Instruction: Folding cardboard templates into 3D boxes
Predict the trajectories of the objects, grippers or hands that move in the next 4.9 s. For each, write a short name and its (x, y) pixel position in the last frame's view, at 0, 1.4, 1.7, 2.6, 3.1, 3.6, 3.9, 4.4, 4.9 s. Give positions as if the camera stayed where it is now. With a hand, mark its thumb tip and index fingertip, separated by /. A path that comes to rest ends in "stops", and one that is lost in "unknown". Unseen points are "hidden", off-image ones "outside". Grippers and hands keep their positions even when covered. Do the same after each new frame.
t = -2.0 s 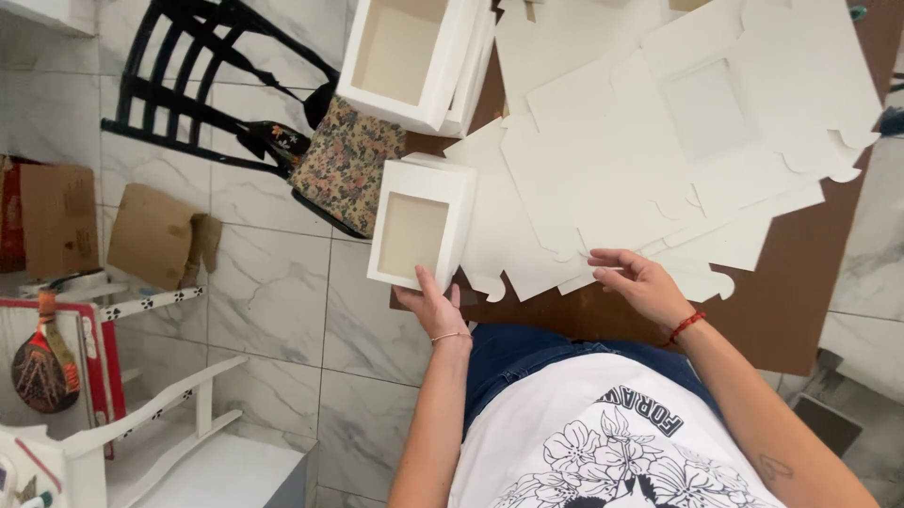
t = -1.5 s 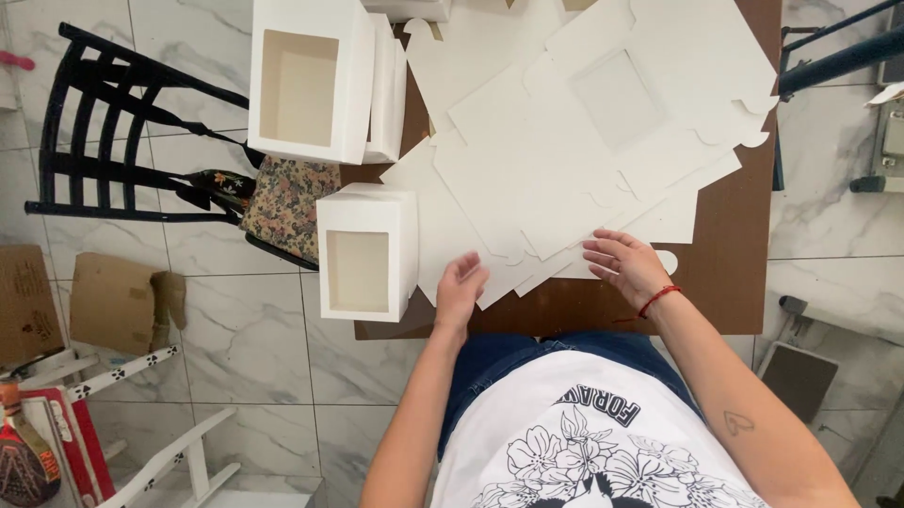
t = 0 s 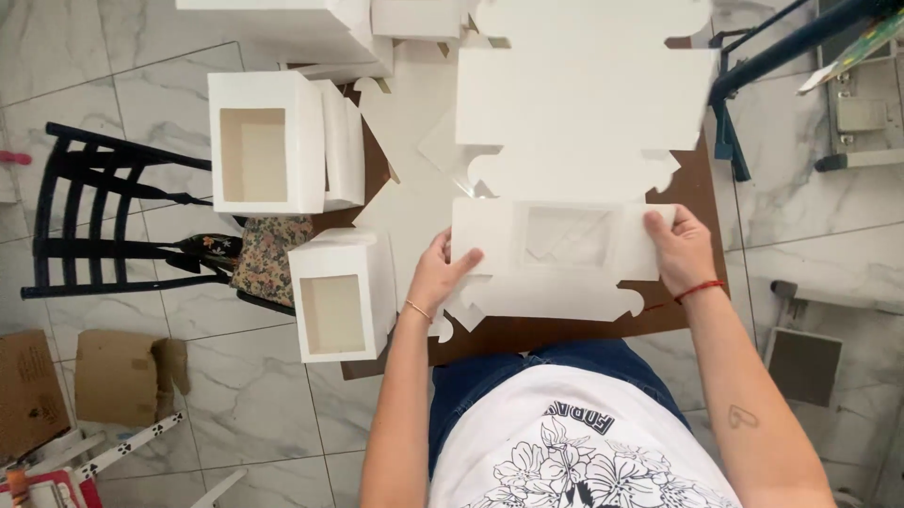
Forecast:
white windowed cardboard box template: (572, 162) (526, 169) (527, 168) (522, 175) (525, 179) (520, 157) (517, 157) (558, 200) (557, 175)
left hand: (483, 250)/(452, 229) (490, 203)/(466, 189) (526, 206)/(497, 185) (476, 302)/(465, 279) (490, 301)/(498, 278) (474, 266)/(487, 256) (485, 243)/(478, 241) (593, 266)/(587, 252) (472, 212)/(416, 194)
right hand: (647, 213)/(651, 215) (576, 191)/(591, 159) (544, 201)/(553, 172) (593, 282)/(603, 272) (563, 300)/(556, 276) (566, 264)/(561, 264) (563, 224)/(562, 216) (599, 248)/(624, 223) (663, 156)/(673, 121)

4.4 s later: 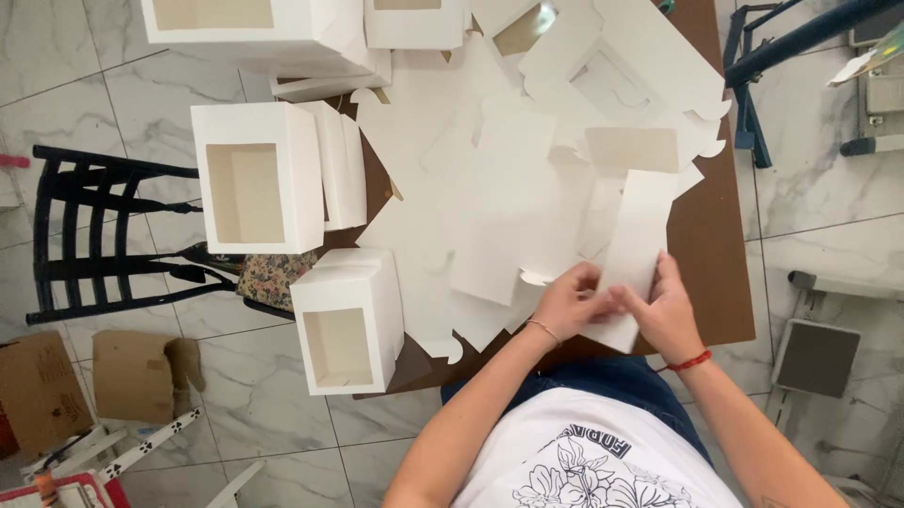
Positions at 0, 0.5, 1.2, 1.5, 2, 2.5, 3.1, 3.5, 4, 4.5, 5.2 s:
white windowed cardboard box template: (572, 226) (573, 211) (511, 215) (501, 202) (507, 210) (500, 214) (504, 205) (506, 204) (503, 184) (505, 184) (510, 193)
left hand: (610, 295)/(602, 278) (481, 248)/(420, 232) (460, 265)/(427, 249) (527, 285)/(492, 245) (475, 333)/(453, 318) (497, 333)/(491, 315) (489, 331)/(472, 308) (486, 318)/(482, 300) (464, 284)/(467, 282) (492, 262)/(477, 288) (588, 253)/(585, 235)
right hand: (617, 280)/(643, 249) (692, 194)/(704, 155) (605, 255)/(610, 231) (537, 291)/(537, 259) (608, 304)/(615, 283) (563, 330)/(569, 293) (581, 308)/(591, 283) (559, 332)/(552, 297) (566, 280)/(554, 271) (556, 258)/(566, 254) (582, 309)/(591, 300)

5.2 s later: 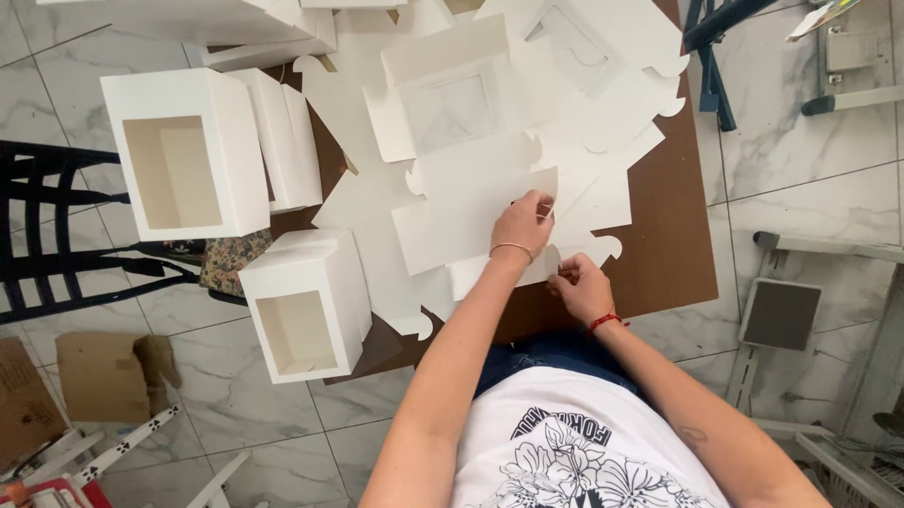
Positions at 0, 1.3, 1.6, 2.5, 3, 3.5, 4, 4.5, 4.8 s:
white windowed cardboard box template: (469, 162) (474, 156) (475, 162) (481, 160) (468, 181) (473, 177) (474, 195) (480, 209) (485, 212)
left hand: (549, 222)/(547, 203) (422, 246)/(420, 248) (468, 248)/(462, 237) (498, 257)/(488, 255) (453, 283)/(460, 272) (461, 276)/(458, 285) (438, 293)/(438, 285) (485, 237)/(475, 233) (541, 258)/(538, 252)
right hand: (547, 279)/(555, 269) (448, 279)/(457, 278) (475, 296)/(487, 301) (490, 268)/(514, 271) (483, 274)/(499, 269) (470, 285)/(461, 276) (466, 277)/(465, 272) (556, 203)/(550, 204) (533, 203)/(539, 205)

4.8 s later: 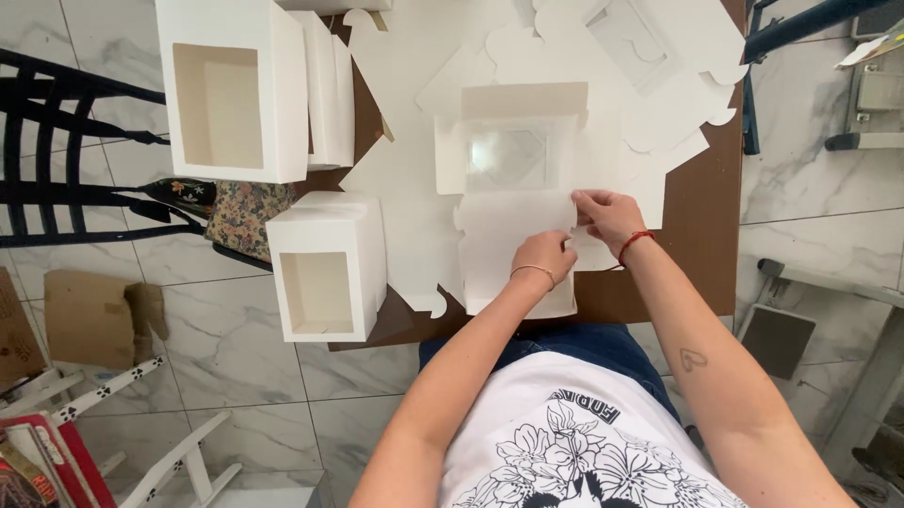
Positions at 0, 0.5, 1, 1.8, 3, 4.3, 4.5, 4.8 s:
white windowed cardboard box template: (520, 198) (513, 254) (523, 286) (528, 288) (539, 250) (536, 275) (533, 279) (530, 285)
left hand: (571, 251)/(567, 245) (553, 276)/(552, 264) (568, 284)/(556, 277) (549, 288)/(544, 292) (454, 277)/(456, 274) (464, 289)/(469, 286) (458, 286)/(462, 285) (470, 299)/(432, 258)
right hand: (572, 194)/(576, 197) (557, 263)/(568, 245) (572, 280)/(585, 278) (577, 301)/(597, 297) (490, 229)/(490, 232) (472, 254)/(473, 263) (461, 257)/(477, 260) (490, 313)/(463, 315)

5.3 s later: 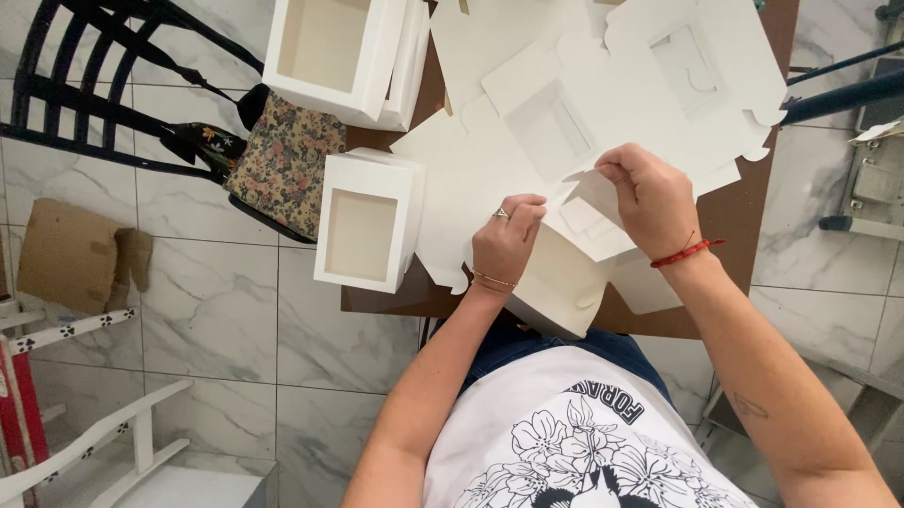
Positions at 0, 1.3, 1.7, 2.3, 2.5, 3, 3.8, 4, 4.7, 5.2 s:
white windowed cardboard box template: (582, 254) (609, 259) (597, 255) (575, 240) (562, 216) (562, 182) (537, 200) (539, 199) (538, 220) (499, 220)
left hand: (540, 215)/(537, 219) (562, 215)/(560, 232) (572, 221)/(580, 235) (556, 199)/(562, 186) (635, 308)/(614, 258) (586, 241)/(584, 239) (589, 218)/(587, 215) (596, 219)/(592, 214) (555, 247)/(524, 250) (474, 293)/(468, 194)
right hand: (604, 170)/(598, 172) (623, 215)/(619, 211) (626, 226)/(635, 184) (648, 231)/(641, 200) (650, 204)/(643, 194) (635, 218)/(626, 214) (588, 215)/(582, 191) (596, 216)/(580, 203) (615, 230)/(620, 158) (563, 246)/(565, 168)

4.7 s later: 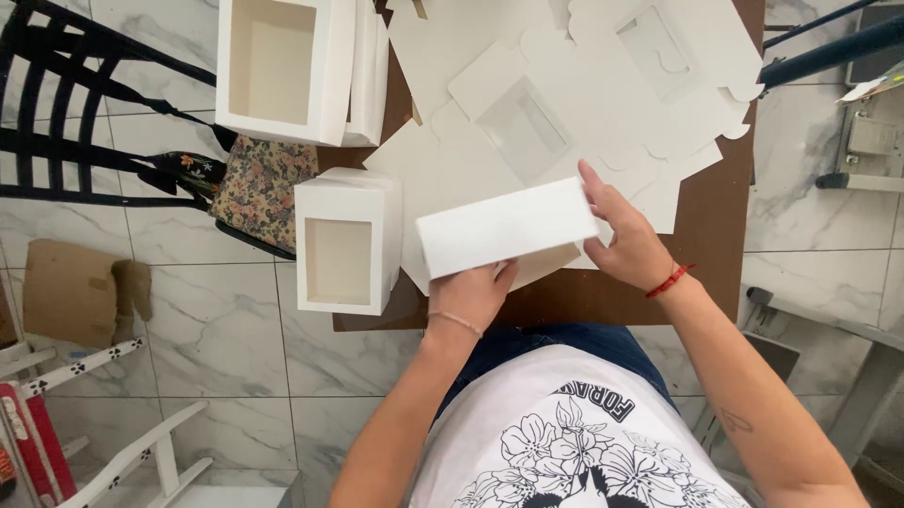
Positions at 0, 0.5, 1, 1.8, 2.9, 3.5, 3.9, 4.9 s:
white windowed cardboard box template: (508, 233) (468, 238) (482, 253) (484, 232) (522, 182) (521, 195) (530, 203) (533, 232)
left hand: (527, 260)/(499, 263) (452, 312)/(431, 217) (433, 294)/(452, 270) (427, 240)/(406, 188) (571, 223)/(570, 220) (579, 229)/(577, 223) (569, 233)/(563, 228) (547, 215)/(556, 218)
right hand: (588, 235)/(584, 163) (537, 255)/(530, 179) (563, 238)/(515, 222) (554, 251)/(555, 198) (580, 199)/(606, 166) (570, 227)/(577, 194) (579, 234)/(584, 199) (602, 214)/(609, 224)

